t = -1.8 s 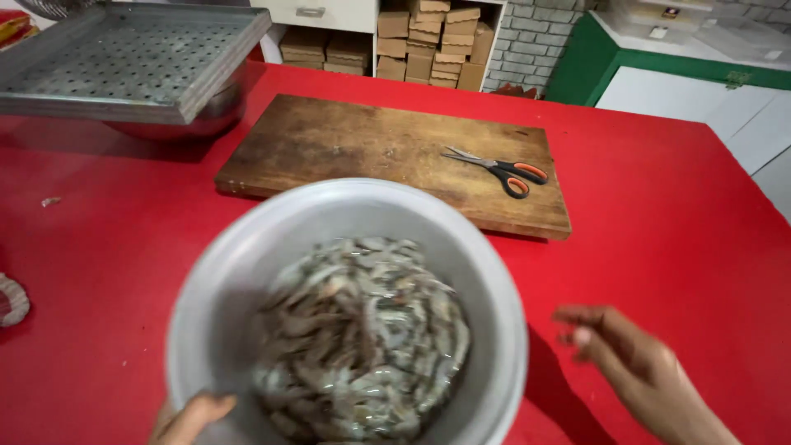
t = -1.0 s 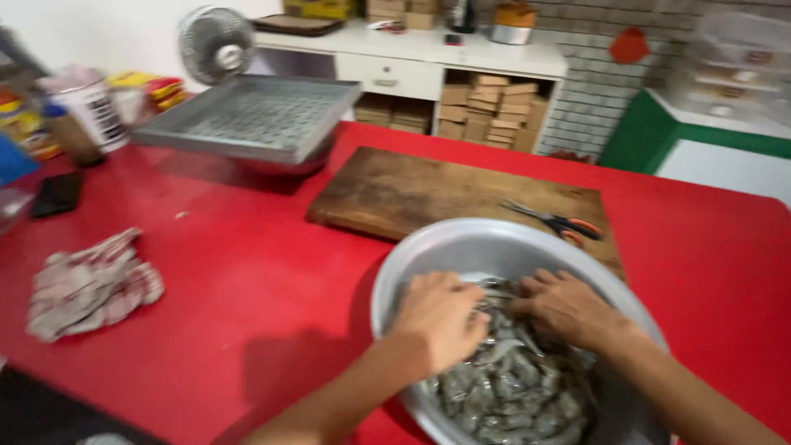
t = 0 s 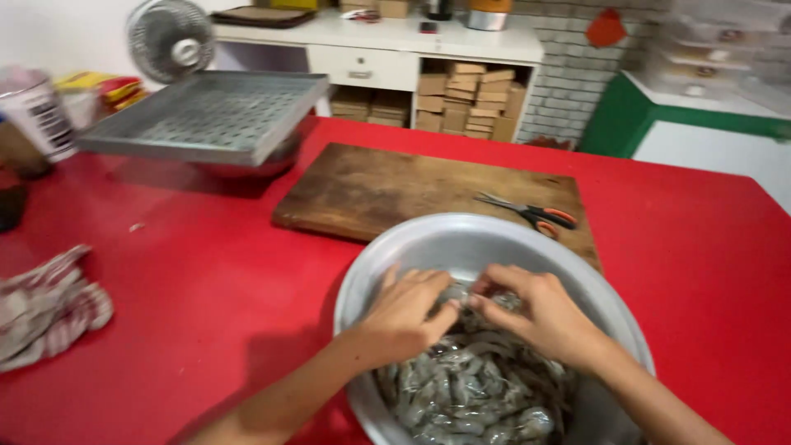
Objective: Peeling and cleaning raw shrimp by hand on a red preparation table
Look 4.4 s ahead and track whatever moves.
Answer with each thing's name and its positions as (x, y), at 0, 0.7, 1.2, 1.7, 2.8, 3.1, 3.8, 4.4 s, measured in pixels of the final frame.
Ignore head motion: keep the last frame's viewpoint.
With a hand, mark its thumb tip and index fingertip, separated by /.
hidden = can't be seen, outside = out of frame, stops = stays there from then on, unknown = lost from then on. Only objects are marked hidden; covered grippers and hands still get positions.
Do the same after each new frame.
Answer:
raw grey shrimp: (459, 297) (454, 286) (459, 290) (457, 288) (453, 304) (457, 302) (449, 283) (459, 296)
left hand: (452, 305)/(451, 301) (449, 296)/(445, 301) (442, 300)/(442, 320) (436, 295)/(440, 324) (446, 301)/(445, 311) (447, 296)/(435, 321) (445, 285)/(442, 299) (451, 294)/(446, 298)
right hand: (473, 303)/(479, 302) (467, 288)/(465, 277) (474, 300)/(464, 287) (472, 299)/(457, 283) (455, 309)/(459, 303) (460, 313)/(463, 306) (463, 287)/(453, 285) (467, 299)/(470, 297)

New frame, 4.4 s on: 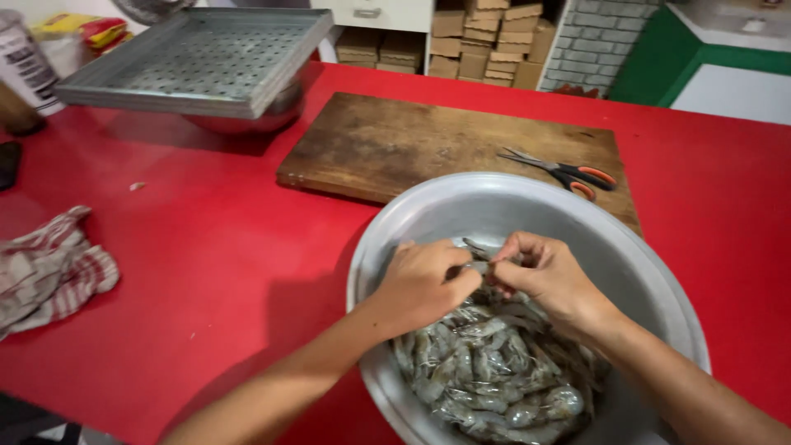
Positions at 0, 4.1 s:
left hand: (472, 268)/(467, 272) outside
right hand: (488, 273)/(492, 270) (514, 305)/(498, 295)

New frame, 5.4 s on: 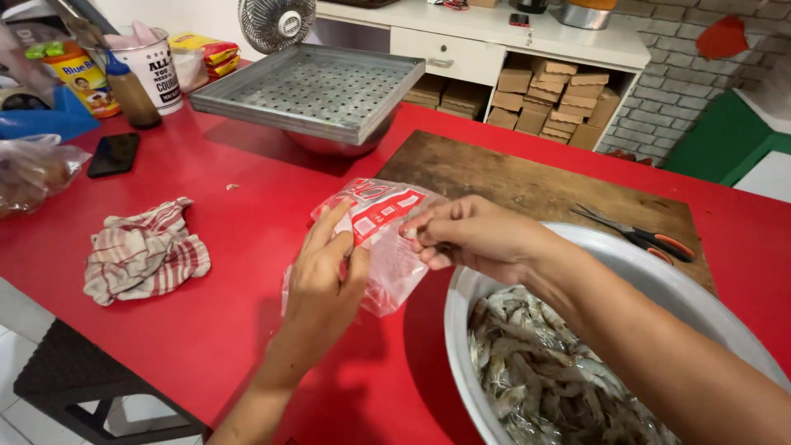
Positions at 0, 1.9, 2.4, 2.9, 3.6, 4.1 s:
clear plastic bag with red print: (371, 241) (133, 442) (36, 377) (365, 263) (365, 242) (347, 236)
left hand: (365, 246)/(355, 265) outside outside (291, 390)/(329, 356) (362, 231)/(368, 217) (331, 250)/(332, 229)
right hand: (416, 240)/(404, 233) (574, 313)/(556, 306) (570, 334)/(548, 328) (600, 342)/(574, 336) (386, 237)/(384, 226) (396, 252)/(385, 255)

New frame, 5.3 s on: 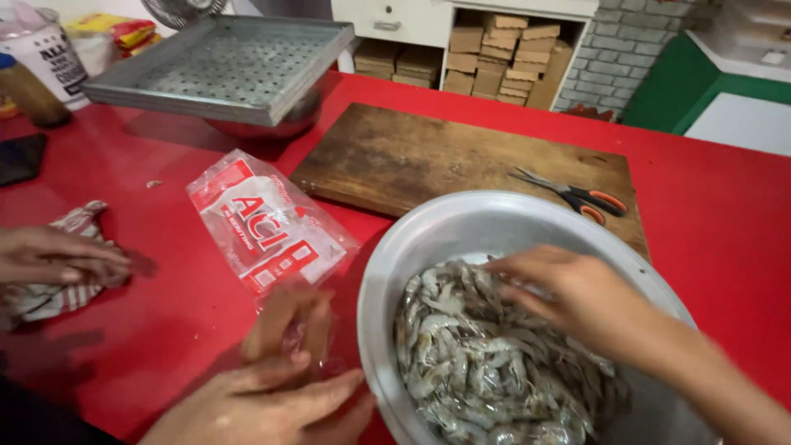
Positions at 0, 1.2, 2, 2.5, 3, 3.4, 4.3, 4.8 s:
large metal basin of shrimp: (525, 334) (473, 348) (480, 360) stops
raw grey shrimp: hidden hidden hidden (447, 367) (482, 345) (481, 372) (465, 387) (457, 402)
left hand: (337, 374)/(360, 358) (423, 370)/(412, 368) (295, 303)/(309, 288) (301, 294)/(304, 308) (399, 341)/(398, 344) (371, 284)/(357, 291) (312, 306)/(328, 301) (329, 313)/(342, 325)
right hand: (507, 300)/(490, 274) (570, 335)/(547, 320) (474, 362)/(456, 357) (476, 375)/(474, 372) (492, 376)/(510, 372) (488, 404)/(478, 388) (485, 396)/(475, 384) (476, 410)/(458, 388)

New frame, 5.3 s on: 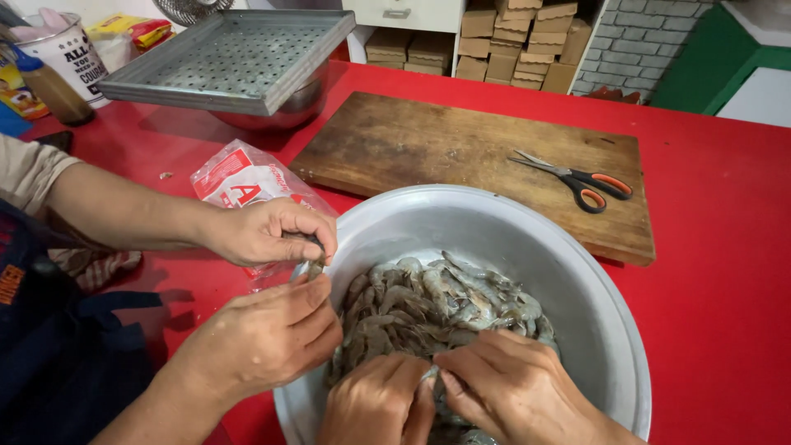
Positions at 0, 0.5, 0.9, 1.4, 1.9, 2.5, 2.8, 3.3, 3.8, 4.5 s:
raw grey shrimp: (431, 373) (432, 374) (435, 378) (437, 372) (414, 312) (411, 302) (431, 306) (437, 340) (446, 335) (440, 323)
left hand: (330, 323)/(326, 322) (318, 340)/(328, 335) (304, 320)/(330, 315) (294, 287)/(317, 287) (307, 317)/(335, 308) (305, 297)/(335, 294) (304, 284)/(335, 291) (304, 291)/(337, 292) (301, 314)/(339, 314) (334, 301)/(345, 295)
right hand: (441, 381)/(438, 362) (443, 382)/(442, 365) (444, 388)/(440, 367) (446, 384)/(439, 359) (450, 346)/(455, 308) (499, 323)/(451, 314) (463, 321)/(457, 291) (458, 356)/(456, 346) (470, 337)/(471, 336) (490, 307)/(489, 301)

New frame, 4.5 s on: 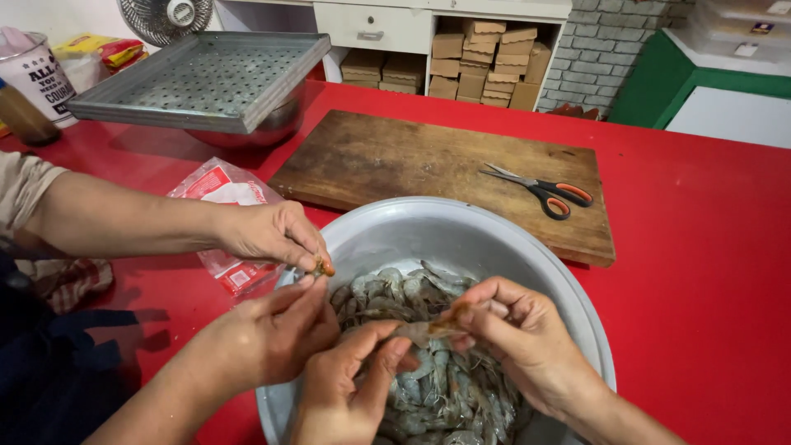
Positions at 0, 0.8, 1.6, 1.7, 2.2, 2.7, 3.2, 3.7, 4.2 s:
left hand: (314, 315)/(325, 310) (329, 320)/(325, 323) (313, 275)/(309, 270) (313, 258)/(304, 258) (305, 274)/(306, 270) (402, 339)/(408, 345) (410, 342)/(419, 339) (413, 341)/(421, 340) (407, 337)/(419, 344)
right hand: (464, 313)/(463, 307) (434, 319)/(426, 321) (426, 347)/(427, 343) (428, 344)/(430, 341) (437, 339)/(436, 334) (436, 311)/(436, 305) stops

